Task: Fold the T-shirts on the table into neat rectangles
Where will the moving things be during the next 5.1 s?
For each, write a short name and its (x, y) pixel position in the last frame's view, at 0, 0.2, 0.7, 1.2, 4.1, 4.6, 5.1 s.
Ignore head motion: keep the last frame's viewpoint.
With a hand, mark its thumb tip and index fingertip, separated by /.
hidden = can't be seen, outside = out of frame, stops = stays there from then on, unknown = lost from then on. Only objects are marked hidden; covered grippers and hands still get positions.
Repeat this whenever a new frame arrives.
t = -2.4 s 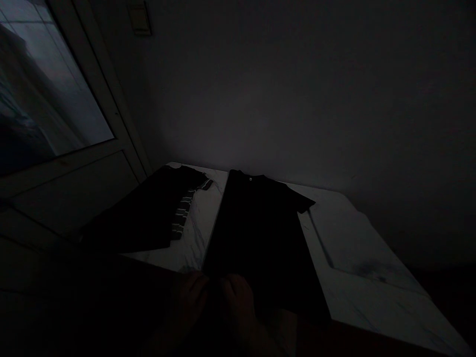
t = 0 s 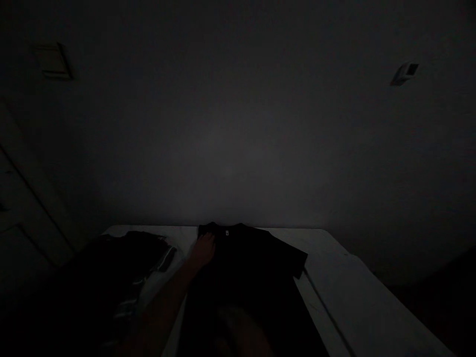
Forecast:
black T-shirt: (239, 293) (239, 289) (241, 294) (239, 295) (228, 339) (228, 342) (226, 325)
left hand: (213, 244)/(214, 236) (215, 246)/(215, 237) (220, 247)/(216, 237) (215, 243)/(216, 237) (234, 234)/(229, 231) (234, 236)/(230, 231) (228, 240)/(225, 231)

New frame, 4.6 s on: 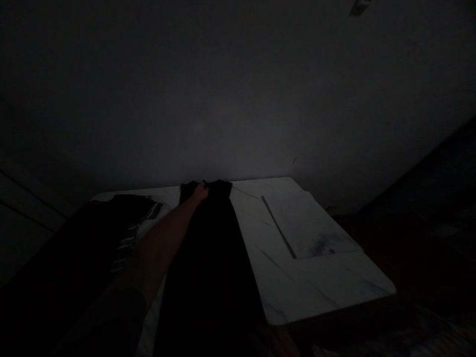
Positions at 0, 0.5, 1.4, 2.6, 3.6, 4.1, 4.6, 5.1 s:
black T-shirt: (210, 256) (208, 247) (207, 223) (210, 234) (209, 238) (208, 237) (208, 236) (209, 231)
left hand: (211, 189)/(208, 186) (206, 193)/(203, 187) (205, 193)/(205, 192) (199, 209)/(203, 203) (210, 207)/(215, 205) (204, 207)/(211, 205) (207, 212)/(209, 211) (213, 217)/(214, 213)

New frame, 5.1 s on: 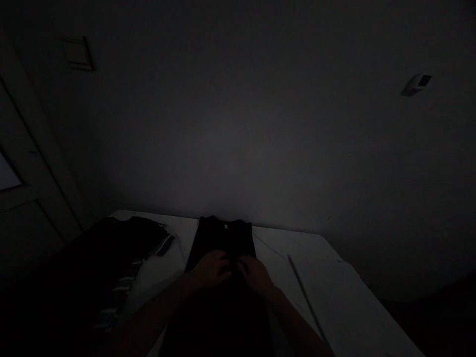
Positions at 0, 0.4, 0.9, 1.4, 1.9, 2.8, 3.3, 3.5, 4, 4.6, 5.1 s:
black T-shirt: (221, 290) (218, 271) (220, 261) (218, 266) (218, 265) (222, 269) (222, 269) (222, 269) (223, 269) (223, 273) (225, 279)
left hand: (229, 270)/(230, 265) (196, 236)/(202, 230) (197, 237)/(201, 230) (198, 238)/(204, 230) (207, 239)/(205, 230) (210, 240)/(212, 231) (210, 240)/(211, 231) (210, 239)/(211, 230) (209, 239)/(214, 232) (222, 248)/(225, 241) (217, 246)/(222, 239)
right hand: (240, 262)/(236, 260) (215, 224)/(213, 226) (202, 221)/(204, 222) (203, 220)/(199, 214) (203, 220)/(203, 216) (218, 229)/(218, 229) (218, 229)/(218, 230) (219, 227)/(218, 228) (220, 230)/(222, 231) (247, 224)/(247, 226) (249, 224)/(248, 222)

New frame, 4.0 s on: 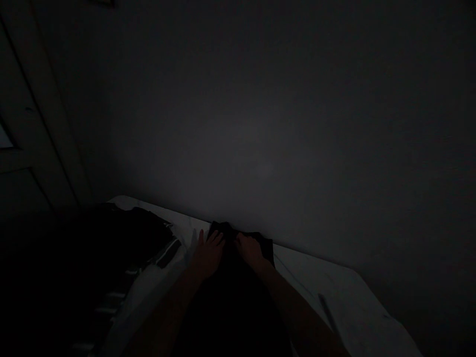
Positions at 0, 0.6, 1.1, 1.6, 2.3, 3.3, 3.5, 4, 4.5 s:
black T-shirt: (234, 295) (233, 298) (235, 307) (229, 336) outside (232, 305) (231, 299) (232, 347) outside
left hand: (222, 252)/(228, 243) (237, 267)/(240, 256) (231, 262)/(236, 253) (252, 283)/(246, 273) (246, 286)/(252, 284) (274, 260)/(274, 250) (275, 259)/(273, 246) (277, 303)/(279, 281) outside
right hand: (235, 241)/(236, 241) (267, 239)/(266, 241) (270, 240)/(267, 237) (263, 343)/(267, 326) (263, 353)/(256, 345) outside/(255, 325) outside/(248, 324) outside/(257, 335) outside

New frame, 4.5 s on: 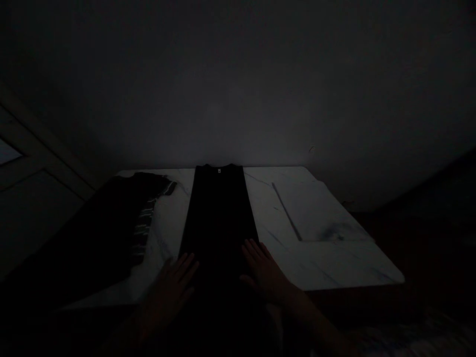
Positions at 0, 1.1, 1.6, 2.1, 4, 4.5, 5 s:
left hand: (193, 287)/(200, 265) (161, 317)/(168, 312) (175, 321)/(182, 306) (172, 318)/(177, 308) unknown
right hand: (241, 276)/(240, 248) (270, 306)/(265, 295) (276, 305)/(267, 296) (261, 310)/(251, 294) unknown

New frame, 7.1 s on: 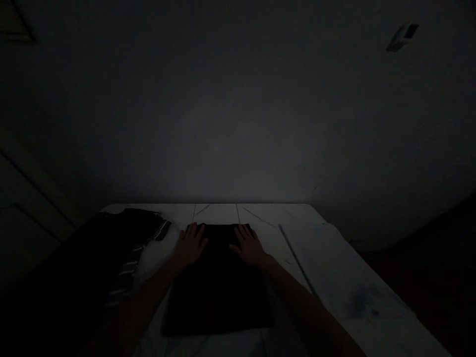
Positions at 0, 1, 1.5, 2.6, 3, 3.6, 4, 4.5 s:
black T-shirt: (219, 276) (220, 274) (219, 273) (220, 278) (220, 278) (219, 270) (220, 265) (220, 261)
left hand: (205, 238)/(203, 225) (239, 287)/(240, 267) (239, 289)/(241, 269) (214, 298)/(218, 275) (185, 298)/(190, 276) (193, 224)/(191, 224) (193, 222)/(193, 222) (193, 219)/(193, 215)
right hand: (230, 243)/(235, 227) (268, 317)/(267, 321) (263, 317)/(268, 330) (242, 298)/(245, 274) (244, 306)/(248, 279) (250, 222)/(252, 226) (251, 223)/(250, 225) (254, 223)/(252, 222)

